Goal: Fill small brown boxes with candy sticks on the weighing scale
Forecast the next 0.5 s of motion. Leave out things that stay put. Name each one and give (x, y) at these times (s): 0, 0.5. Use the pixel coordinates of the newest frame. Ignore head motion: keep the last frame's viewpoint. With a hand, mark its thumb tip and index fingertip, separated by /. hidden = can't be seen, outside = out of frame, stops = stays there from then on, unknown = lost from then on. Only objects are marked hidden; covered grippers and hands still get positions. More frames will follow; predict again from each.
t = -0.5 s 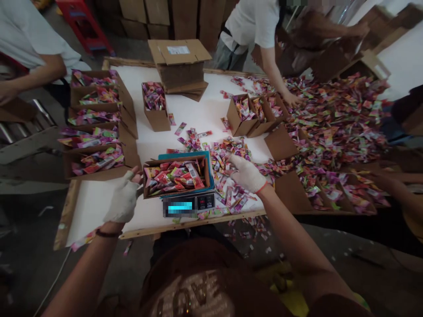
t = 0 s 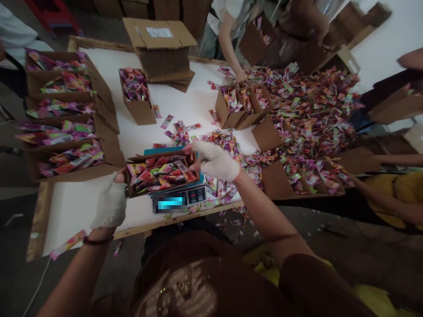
left hand: (125, 172)/(129, 176) (104, 181)/(108, 181)
right hand: (188, 165)/(182, 157) (211, 172)/(212, 177)

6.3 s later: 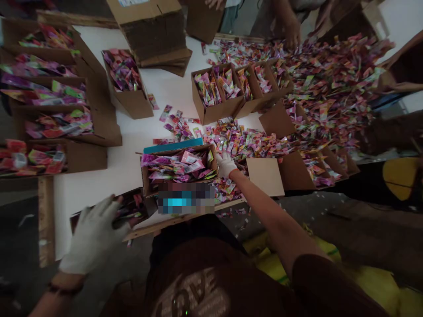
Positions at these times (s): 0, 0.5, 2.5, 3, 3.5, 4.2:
small brown box of candy sticks: (111, 216) (78, 184) (41, 177) stops
small brown box of candy sticks: (178, 169) (172, 170) hidden hidden (62, 204) (62, 206)
small brown box of candy sticks: (215, 92) (215, 92) (203, 93) (191, 118) (175, 169) (173, 168)
left hand: (128, 216)/(124, 199) (99, 188)/(93, 184) unknown
right hand: (217, 173)/(213, 155) (181, 168)/(172, 160) (185, 101)/(191, 97) (210, 135)/(203, 133) (205, 167)/(186, 159) (181, 162)/(176, 160)

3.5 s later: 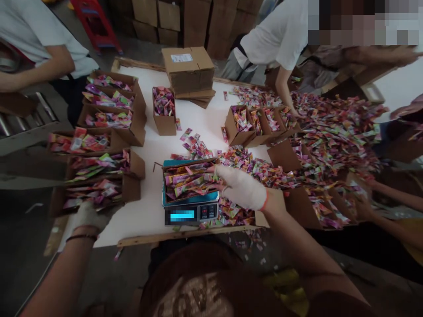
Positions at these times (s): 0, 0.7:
left hand: (107, 184)/(118, 186) (143, 223)/(142, 220)
right hand: (217, 184)/(203, 174) (197, 176)/(191, 174)

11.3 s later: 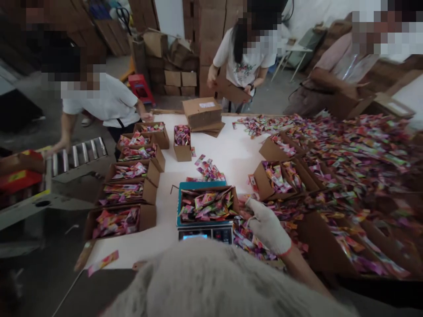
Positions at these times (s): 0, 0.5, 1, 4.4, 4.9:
small brown box of candy sticks: (208, 206) (208, 206) (208, 206) (127, 184) (128, 188)
small brown box of candy sticks: (278, 180) (278, 180) (278, 180) (200, 199) (200, 205)
right hand: (239, 215)/(226, 205) (214, 212)/(206, 195) (252, 196)/(246, 195) (218, 208)/(212, 210) (222, 201)/(212, 191)

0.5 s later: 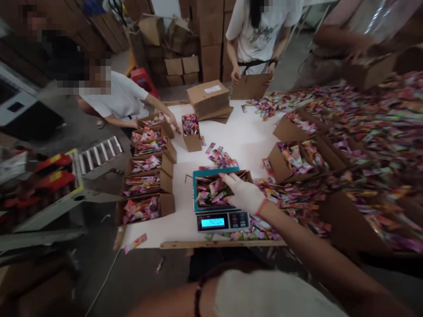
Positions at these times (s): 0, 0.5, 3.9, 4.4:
small brown box of candy sticks: (221, 189) (221, 189) (146, 173) (147, 176)
small brown box of candy sticks: (293, 160) (293, 160) (215, 183) (216, 188)
right hand: (230, 194)/(220, 178) (269, 176)/(263, 175) (234, 190)/(228, 193) (238, 183)/(227, 173)

